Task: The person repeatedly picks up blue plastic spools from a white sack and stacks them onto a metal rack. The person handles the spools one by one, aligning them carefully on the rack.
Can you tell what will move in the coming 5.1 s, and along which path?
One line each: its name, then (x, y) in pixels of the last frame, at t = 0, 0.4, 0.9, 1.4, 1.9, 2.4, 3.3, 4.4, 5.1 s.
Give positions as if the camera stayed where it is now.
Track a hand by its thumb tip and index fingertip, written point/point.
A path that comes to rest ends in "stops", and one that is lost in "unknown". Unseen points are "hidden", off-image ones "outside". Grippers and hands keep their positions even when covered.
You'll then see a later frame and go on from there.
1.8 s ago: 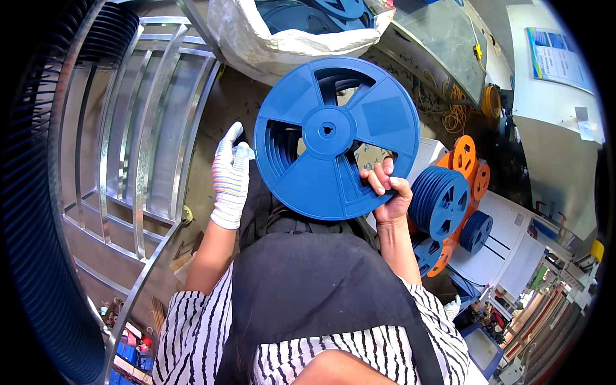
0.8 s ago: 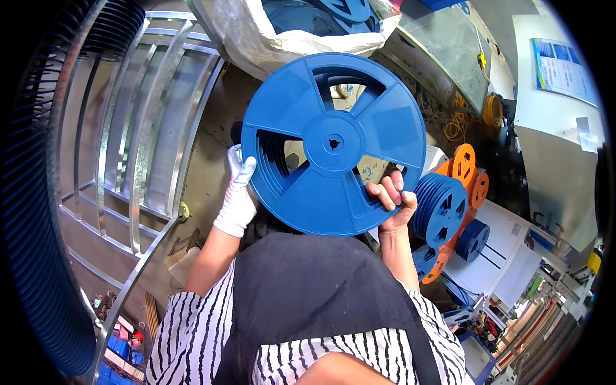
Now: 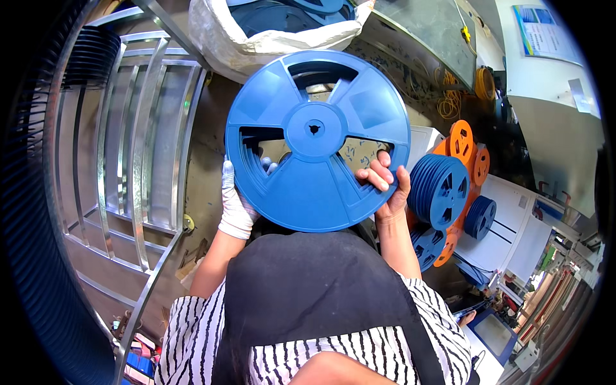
stack of blue plastic spools: (316, 133) (316, 138) (327, 145) (332, 142) (287, 142) (286, 138) (292, 132) (327, 137) (331, 147)
blue plastic spool: hidden hidden hidden hidden hidden hidden hidden (297, 134) (222, 130)
left hand: (224, 161)/(254, 152) (228, 163)/(265, 154) (223, 167)/(239, 166) (259, 176)/(275, 182) (286, 160)/(293, 155) (287, 166)/(291, 154) (325, 155)/(319, 159) (283, 153)/(278, 131) (211, 152)/(245, 136)
right hand: (407, 168)/(390, 164) (398, 153)/(379, 155) (383, 139)/(362, 140) (375, 138)/(364, 138) (305, 164)/(305, 156) (303, 168)/(297, 165) (308, 181)/(310, 156) (355, 150)/(344, 147) (370, 146)/(362, 149)

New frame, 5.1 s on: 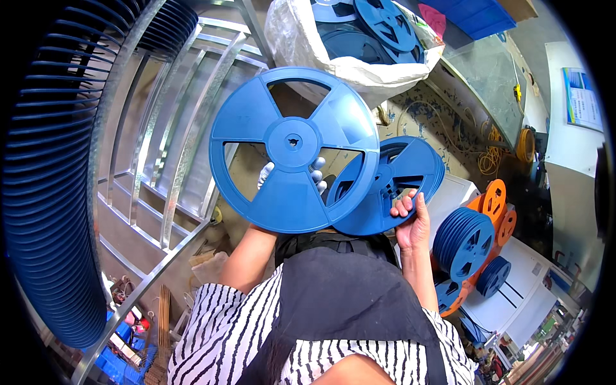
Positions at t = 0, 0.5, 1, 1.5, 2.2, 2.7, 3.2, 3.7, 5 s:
stack of blue plastic spools: (387, 185) (391, 180) (382, 190) (359, 167) (297, 138) (300, 138) (302, 132) (328, 132) (357, 178)
blue plastic spool: (294, 143) (310, 147) (336, 149) (345, 159) (181, 113) (155, 56) stops
left hand: (279, 161)/(314, 155) (294, 159)/(328, 153) (314, 162)/(350, 159) (286, 181)/(285, 170) (192, 137)/(198, 133) (133, 54)/(144, 48) (132, 57)/(140, 52) (144, 88)/(152, 86) (355, 222)/(363, 202)
right hand: (421, 192)/(413, 194) (408, 187)/(401, 183) (419, 196)/(402, 183) (390, 192)/(388, 175) (307, 153)/(304, 158) (306, 147)/(305, 152) (325, 136)/(316, 142) (383, 147)/(362, 146) (396, 181)/(389, 187)

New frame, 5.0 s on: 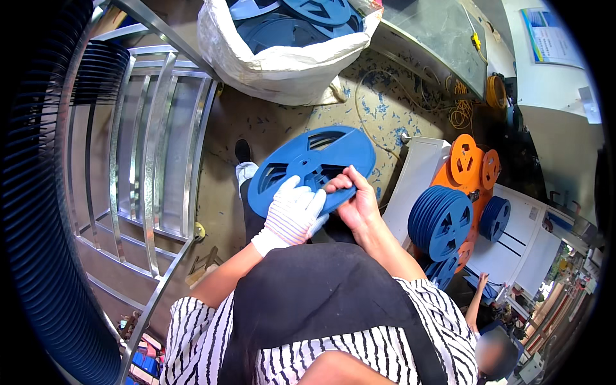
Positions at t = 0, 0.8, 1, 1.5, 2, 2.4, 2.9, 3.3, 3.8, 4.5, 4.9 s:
stack of blue plastic spools: (312, 171) (330, 146) (350, 169) (345, 168) (340, 153) (345, 153) (350, 158) (365, 162) (342, 155) (331, 145) (332, 141)
blue plastic spool: hidden (288, 137) (243, 140) (232, 152) (228, 149) (224, 155) (245, 33) (276, 28) stops
left hand: (320, 218)/(322, 196) (297, 164)/(266, 127) (243, 163)/(262, 144) (210, 176)/(256, 152) (212, 174)/(252, 148) (201, 183)/(247, 155) (241, 25)/(258, 19) (254, 55)/(248, 45) (225, 126)/(221, 113) (258, 156)/(243, 136) (241, 150)/(230, 133)
right hand: (355, 165)/(348, 172) (378, 170)/(348, 164) (394, 158)/(369, 157) (397, 163)/(378, 160) (398, 162)/(378, 157) (399, 161)/(379, 155) (407, 175)/(387, 167) (427, 200)/(408, 188) (430, 187)/(410, 179) (420, 175)/(398, 163) (418, 171)/(399, 160)

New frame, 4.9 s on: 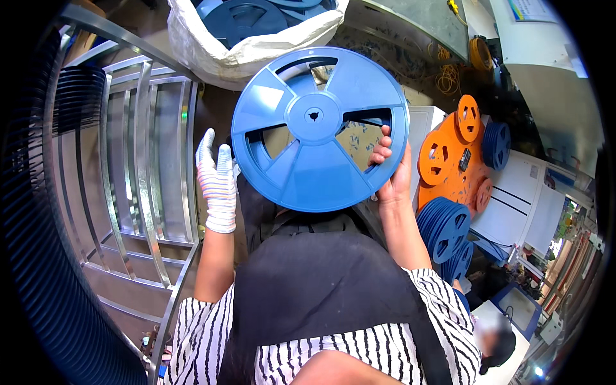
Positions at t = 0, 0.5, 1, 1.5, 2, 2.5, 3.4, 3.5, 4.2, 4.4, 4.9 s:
stack of blue plastic spools: (315, 119) (309, 115) (367, 131) (362, 124) (353, 111) (344, 102) (349, 95) (341, 92) (235, 112) (213, 124) (99, 173)
blue plastic spool: hidden (286, 117) (244, 126) (229, 132) (187, 147) (160, 163) (196, 143) (191, 144) (232, 122) (212, 133) (104, 187)
left hand: (226, 143)/(213, 129) (304, 145)/(274, 117) (243, 155)/(264, 135) (214, 157)/(257, 137) (176, 179)/(211, 152) (156, 192)/(178, 161) (197, 168)/(223, 144) (196, 168)/(223, 143) (233, 143)/(266, 124) (207, 153)/(244, 129) (97, 172)/(107, 157)
right hand: (407, 136)/(385, 127) (365, 149)/(335, 133) (403, 131)/(379, 124) (420, 132)/(394, 128) (435, 141)/(407, 134) (425, 137)/(403, 130) (430, 132)/(398, 123) (438, 134)/(396, 122) (271, 172)/(260, 143) (361, 119)/(348, 111) (281, 157)/(276, 158)

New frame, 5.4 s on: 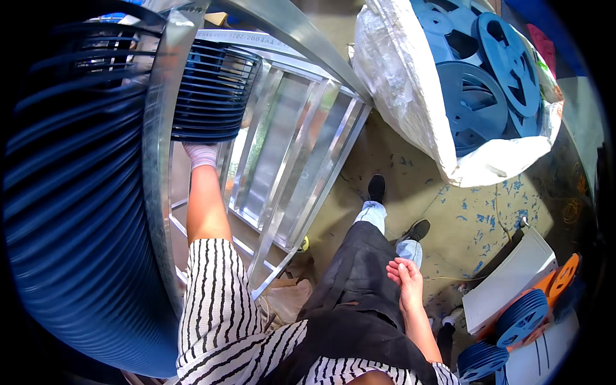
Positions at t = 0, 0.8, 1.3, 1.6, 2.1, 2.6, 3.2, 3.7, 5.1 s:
left hand: (178, 127)/(191, 110) (177, 123)/(188, 109) (177, 128)/(188, 115) (176, 138)/(186, 124) (182, 121)/(193, 104) (183, 118)/(193, 104) (175, 122)/(186, 103) (162, 123)/(161, 124) (254, 296)/(264, 287)

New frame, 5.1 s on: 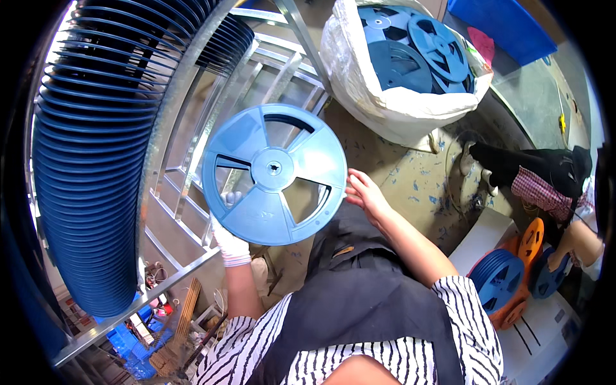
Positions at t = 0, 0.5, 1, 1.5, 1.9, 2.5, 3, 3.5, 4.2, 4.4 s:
blue plastic spool: (274, 169) (294, 169) (290, 118) (244, 99) (223, 91) (213, 107) (206, 120) stops
blue plastic spool: (271, 177) (265, 181) (237, 195) (220, 206) (225, 200) (223, 196) (185, 161) (185, 167) (197, 184) (215, 185)
left hand: (211, 206)/(222, 196) (225, 204)/(236, 196) (199, 225)/(209, 213) (188, 240)/(197, 230) (188, 231)/(198, 223) (185, 229)/(196, 220) (152, 179)/(157, 173) (149, 180)/(154, 174) (172, 227)/(176, 215) (188, 228)/(192, 216)
right hand: (351, 177)/(347, 173) (387, 187)/(356, 180) (323, 127)/(323, 129) (199, 88)/(195, 78) (191, 74)/(188, 62) (208, 84)/(195, 73) (261, 137)/(271, 119) (271, 150)/(277, 139) (261, 163)/(260, 166) (269, 159)/(254, 167)

